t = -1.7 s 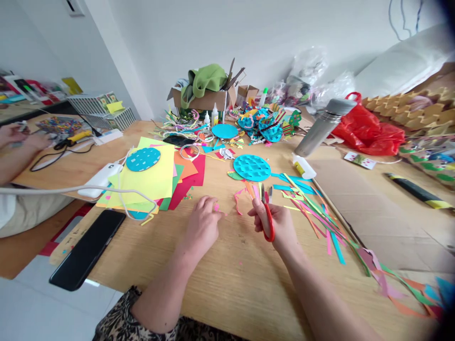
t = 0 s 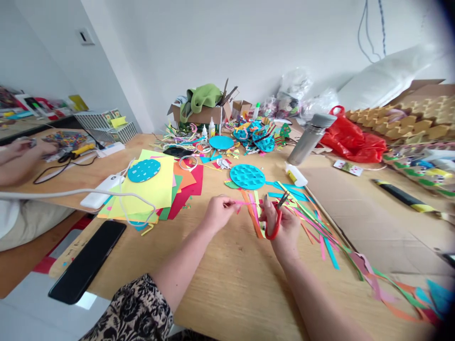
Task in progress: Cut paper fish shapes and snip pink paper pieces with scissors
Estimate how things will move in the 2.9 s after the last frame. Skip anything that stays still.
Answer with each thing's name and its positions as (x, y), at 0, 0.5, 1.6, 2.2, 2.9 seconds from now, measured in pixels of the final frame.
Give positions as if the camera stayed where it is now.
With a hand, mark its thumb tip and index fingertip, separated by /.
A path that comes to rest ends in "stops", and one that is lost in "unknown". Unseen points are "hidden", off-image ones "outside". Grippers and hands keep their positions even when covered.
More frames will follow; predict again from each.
red-handled scissors: (277, 215) (262, 222) (267, 220) (266, 219) (263, 222)
pink paper strip: (242, 204) (247, 209) (251, 219) (251, 220) (246, 217)
left hand: (240, 206)/(241, 207) (247, 208)/(251, 208) (172, 202)/(173, 194) (180, 205)/(181, 199) (248, 210)/(247, 207)
right hand: (265, 202)/(260, 213) (248, 211)/(248, 208) (253, 209)/(253, 206) (251, 209)/(253, 207) (245, 212)/(244, 212)

